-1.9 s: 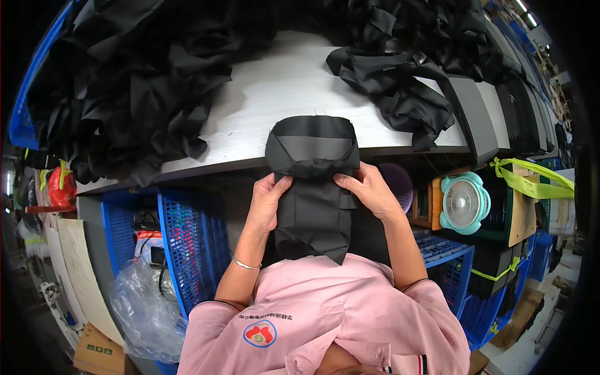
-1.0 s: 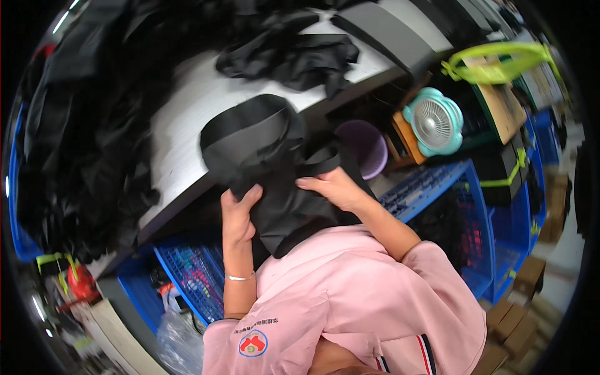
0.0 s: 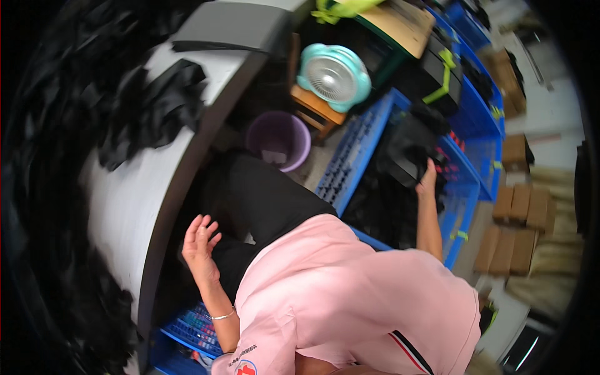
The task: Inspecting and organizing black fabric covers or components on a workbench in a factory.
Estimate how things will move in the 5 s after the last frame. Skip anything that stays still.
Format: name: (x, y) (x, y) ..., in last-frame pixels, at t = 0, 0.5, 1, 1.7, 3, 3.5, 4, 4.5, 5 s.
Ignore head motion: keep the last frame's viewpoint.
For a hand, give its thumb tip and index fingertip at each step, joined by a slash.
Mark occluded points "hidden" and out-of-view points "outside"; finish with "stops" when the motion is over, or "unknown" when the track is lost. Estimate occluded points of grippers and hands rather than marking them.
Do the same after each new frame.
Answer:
black fabric cover: (173, 98) (173, 98) (155, 137) (129, 213) (154, 188) (155, 215) (100, 193) (133, 219) (143, 235)
left hand: (202, 226)/(200, 215) (197, 221)/(196, 210) (186, 231)/(164, 218) (157, 227)/(147, 221) (155, 223)/(157, 219) (111, 189)/(114, 189) (174, 193)/(171, 191) (122, 178)/(117, 179) (126, 197)/(121, 196)
right hand: (426, 156)/(421, 151) (260, 129)/(254, 120) (179, 131)/(169, 122) (169, 230)/(163, 231) (131, 191)/(117, 179) (212, 240)/(216, 238) (195, 187)/(180, 147) (153, 180)/(155, 184) (141, 195)/(128, 170)

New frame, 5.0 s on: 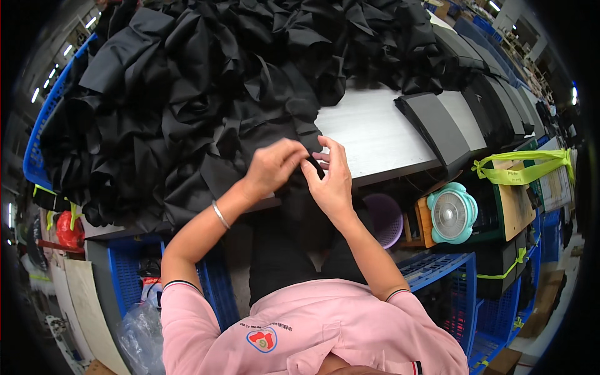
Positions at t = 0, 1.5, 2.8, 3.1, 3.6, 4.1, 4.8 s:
black fabric cover: (302, 192) (310, 225) (349, 198) (347, 205) (378, 128) (381, 135) (363, 140)
left hand: (301, 153)/(299, 149) (335, 172)/(331, 155) (343, 202)/(349, 184) (321, 197)/(332, 186) (350, 176)/(348, 164) (351, 126)/(363, 130) (357, 155)/(355, 144)
right hand: (309, 165)/(321, 141) (355, 220)/(347, 223) (402, 192)/(413, 176) (390, 209)/(394, 203) (426, 126)/(425, 119) (396, 153)/(390, 146) (388, 160)/(384, 153)

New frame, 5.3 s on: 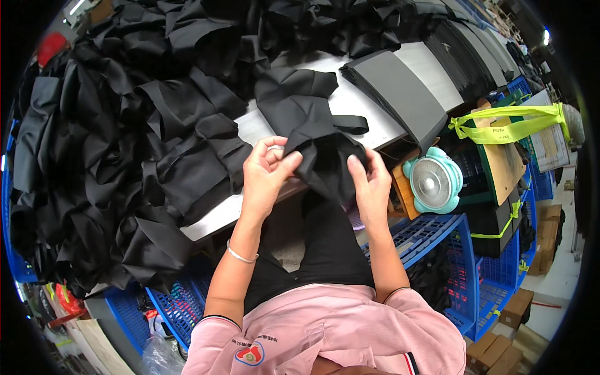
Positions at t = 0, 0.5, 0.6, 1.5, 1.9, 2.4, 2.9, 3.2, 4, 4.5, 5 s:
black fabric cover: (311, 131) (301, 124) (302, 124) (302, 124) (302, 124) (302, 124) (296, 138) (294, 130) (302, 128) (286, 134) (327, 141)
gray foam sheet: (400, 92) (400, 92) (400, 92) (389, 175) (371, 221) (377, 217) (346, 213) (338, 217) (335, 220) (330, 211) (345, 216)
left hand: (296, 156)/(288, 143) (273, 163)/(256, 136) (278, 167)/(255, 140) (368, 201)/(394, 207) (382, 226)/(391, 220) (316, 197)/(312, 177) (306, 213)/(308, 207) (287, 179)/(290, 169) (313, 204)/(339, 177) (299, 196)/(317, 182) (305, 208)/(320, 189)
right hand: (347, 160)/(355, 148) (388, 138)/(407, 115) (402, 126)/(418, 107) (388, 232)/(389, 217) (380, 266)/(384, 261) (377, 254)/(379, 227) (366, 232)/(363, 210) (359, 240)/(362, 218) (353, 242)/(347, 216) (349, 239)/(338, 214) (355, 235)/(356, 212)

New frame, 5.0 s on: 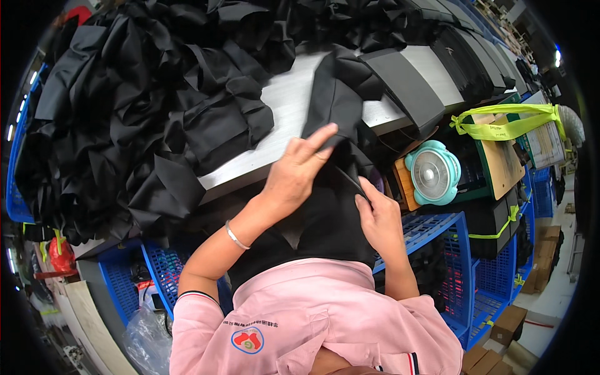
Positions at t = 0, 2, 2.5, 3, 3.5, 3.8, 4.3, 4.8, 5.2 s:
black fabric cover: (337, 108) (350, 120) (343, 115) (347, 118) (338, 125) (324, 158) (339, 188) (335, 211) (331, 193)
gray foam sheet: (349, 180) hidden hidden hidden hidden hidden hidden hidden (336, 153)
left hand: (314, 162)/(329, 145) (325, 188)/(326, 148) (308, 174)/(317, 171) (331, 185)/(337, 196) (305, 184)/(305, 178) (296, 161)/(309, 155) (310, 190)/(320, 183) (313, 208)/(321, 203) (317, 195)/(319, 183)
right hand: (357, 195)/(359, 174) (358, 139)/(347, 132) (323, 160)/(324, 146) (317, 168)/(318, 155) (318, 177)/(319, 167) (320, 221)/(318, 215) (366, 183)/(358, 176) (349, 206)/(345, 192) (343, 187)/(344, 179)

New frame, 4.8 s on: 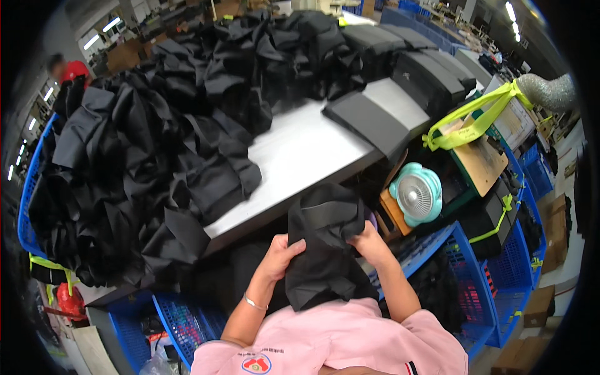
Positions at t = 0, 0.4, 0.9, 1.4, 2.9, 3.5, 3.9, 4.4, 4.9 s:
black fabric cover: (325, 244) (319, 228) (307, 218) (305, 217) hidden hidden hidden hidden hidden
black fabric cover: (217, 183) (217, 183) (217, 183) (217, 183) (217, 183) (227, 179) (259, 154) (271, 164) (280, 177)
gray foam sheet: hidden (317, 194) (300, 181) (288, 185) hidden hidden hidden hidden hidden
left hand: (305, 244)/(312, 239) (307, 232)/(308, 222) (299, 216)/(299, 210) (292, 217)/(290, 212) (299, 236)/(301, 229) (260, 223)/(263, 216) (229, 219)/(225, 211) (278, 202)/(283, 187) (313, 218)/(315, 209)
right hand: (336, 237)/(331, 226) (327, 220)/(328, 215) (325, 200)/(328, 206) (347, 232)/(338, 224) (384, 216)/(382, 211) (264, 171)/(268, 163) (307, 181)/(304, 179) (294, 220)/(285, 209) (310, 211)/(310, 204)

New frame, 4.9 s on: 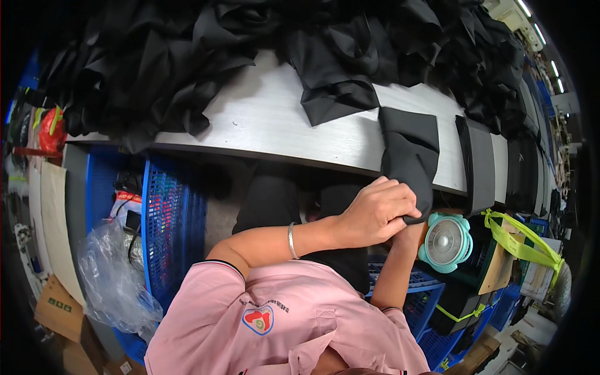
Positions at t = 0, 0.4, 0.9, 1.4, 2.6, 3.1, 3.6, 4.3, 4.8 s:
black fabric cover: (410, 159) (409, 206) (383, 190) (343, 170) (319, 200) (330, 214) (357, 186) (365, 177) (404, 136)
left hand: (399, 221)/(410, 216) (391, 268)/(399, 264) (399, 202)/(397, 196) (345, 104)/(343, 106) (357, 143)/(362, 125) (350, 154)/(359, 145) (353, 177)/(365, 170) (347, 164)/(360, 159) (351, 153)/(352, 146)
right hand: (385, 195)/(387, 187) (419, 164)/(417, 156) (401, 181)/(397, 159) (360, 244)/(361, 230) (362, 207)/(356, 205) (393, 225)/(387, 227) (393, 207)/(424, 192) (400, 233)/(409, 232) (442, 180)/(442, 171)

